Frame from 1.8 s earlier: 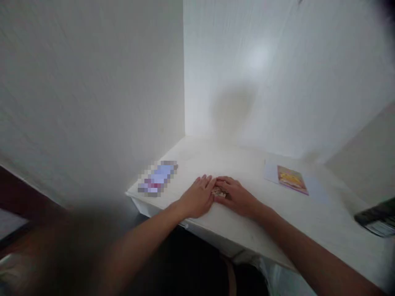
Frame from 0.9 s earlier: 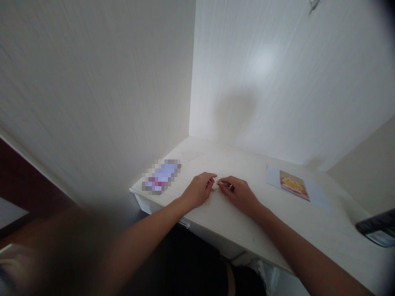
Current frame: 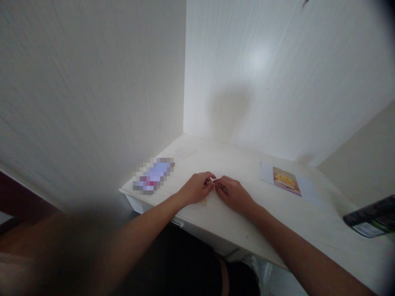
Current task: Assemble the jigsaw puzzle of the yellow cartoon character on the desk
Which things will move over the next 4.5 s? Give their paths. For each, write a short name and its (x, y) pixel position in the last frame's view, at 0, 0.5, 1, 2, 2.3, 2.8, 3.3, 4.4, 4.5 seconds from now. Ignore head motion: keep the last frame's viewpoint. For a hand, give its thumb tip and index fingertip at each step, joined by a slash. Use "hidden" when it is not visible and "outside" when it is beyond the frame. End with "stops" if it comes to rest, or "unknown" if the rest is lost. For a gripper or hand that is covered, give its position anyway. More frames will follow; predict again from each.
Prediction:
left hand: (213, 184)/(217, 180) (199, 171)/(202, 170) (210, 167)/(216, 171) (205, 158)/(208, 161) (211, 188)/(211, 175) (201, 182)/(206, 178) (197, 172)/(201, 170) (200, 178)/(204, 175) (200, 178)/(203, 175)
right hand: (216, 186)/(212, 187) (237, 167)/(225, 173) (230, 172)/(218, 169) (234, 162)/(224, 165) (216, 190)/(213, 178) (218, 182)/(216, 179) (223, 175)/(222, 175) (231, 179)/(227, 177) (231, 179)/(227, 178)

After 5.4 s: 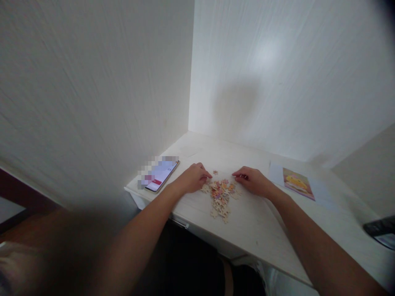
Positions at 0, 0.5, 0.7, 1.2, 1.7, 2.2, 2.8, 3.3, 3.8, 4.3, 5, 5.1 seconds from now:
left hand: (205, 177)/(212, 178) (208, 181)/(210, 181) (207, 181)/(212, 180) (204, 182)/(207, 178) (200, 175)/(203, 175) (198, 175)/(204, 173) (208, 183)/(210, 184) (203, 179)/(201, 178) (200, 179)/(202, 179) (208, 181)/(210, 178) stops
right hand: (237, 178)/(232, 177) (238, 174)/(234, 174) (239, 175)/(235, 176) (237, 178)/(235, 181) (239, 175)/(237, 174) (239, 176)/(236, 177) (243, 173)/(243, 176) (222, 185)/(218, 189) (222, 186)/(219, 184) (225, 184)/(222, 181) (227, 182)/(224, 179) (228, 181)/(225, 179)

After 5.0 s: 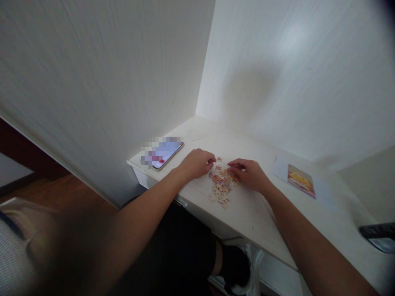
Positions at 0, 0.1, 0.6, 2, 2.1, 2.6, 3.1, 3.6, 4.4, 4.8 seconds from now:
left hand: (213, 164)/(215, 163) (213, 164)/(216, 162) (212, 164)/(215, 163) (209, 179)/(209, 170) (209, 179)/(208, 172) (211, 177)/(208, 171) (209, 172)/(204, 168) (200, 167)/(193, 167) (207, 180)/(207, 178) (205, 178)/(207, 178)
right hand: (230, 169)/(228, 167) (231, 168)/(228, 167) (234, 177)/(235, 178) (274, 220)/(272, 223) (284, 229)/(278, 231) (287, 233)/(281, 233) (282, 224)/(278, 220) (246, 192)/(247, 182) (245, 190)/(242, 190) (249, 190)/(244, 190)

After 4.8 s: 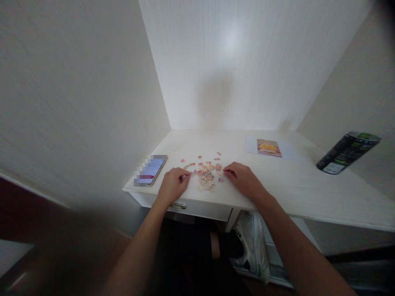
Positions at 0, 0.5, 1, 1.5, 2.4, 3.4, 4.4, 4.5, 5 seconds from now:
left hand: (189, 177)/(191, 176) (192, 178)/(192, 176) (190, 178)/(191, 178) (197, 171)/(201, 167) (190, 164)/(190, 161) (192, 167)/(194, 165) (182, 158)/(182, 155) (179, 158)/(178, 154) (179, 159)/(177, 153)
right hand: (226, 172)/(223, 174) (221, 175)/(220, 171) (223, 172)/(221, 174) (219, 168)/(215, 167) (227, 160)/(224, 160) (217, 161)/(214, 161) (218, 162)/(214, 162) (218, 160)/(213, 160) (218, 174)/(215, 171)

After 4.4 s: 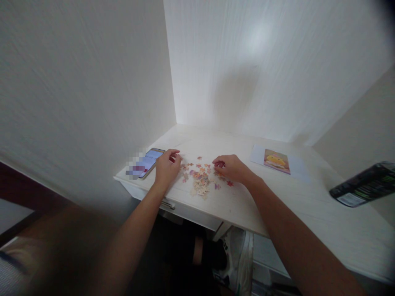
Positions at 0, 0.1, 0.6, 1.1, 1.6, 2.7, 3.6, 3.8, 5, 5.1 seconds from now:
left hand: (179, 156)/(180, 152) (176, 155)/(176, 150) (175, 157)/(176, 149) (186, 162)/(189, 159) (155, 208)/(159, 205) (146, 252)/(151, 250) stops
right hand: (217, 167)/(213, 166) (217, 165)/(213, 164) (215, 180)/(212, 177) (218, 177)/(210, 175) (202, 173)/(199, 169) (212, 200)/(212, 193) (208, 195)/(205, 193) (203, 196)/(202, 197) (216, 190)/(212, 189) (219, 198)/(214, 198)

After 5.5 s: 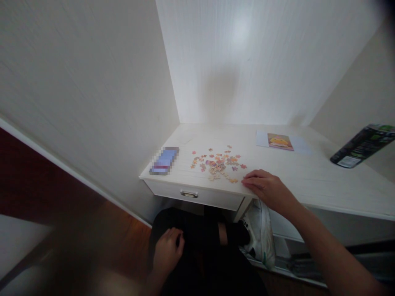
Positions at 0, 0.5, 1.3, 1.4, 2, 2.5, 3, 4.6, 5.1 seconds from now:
right hand: (247, 183)/(241, 186) (231, 178)/(230, 172) (222, 173)/(222, 170) (222, 172)/(222, 171) (232, 167)/(229, 168) (224, 168)/(222, 166) (225, 165)/(223, 165) (216, 165)/(213, 167) (221, 162)/(223, 165)

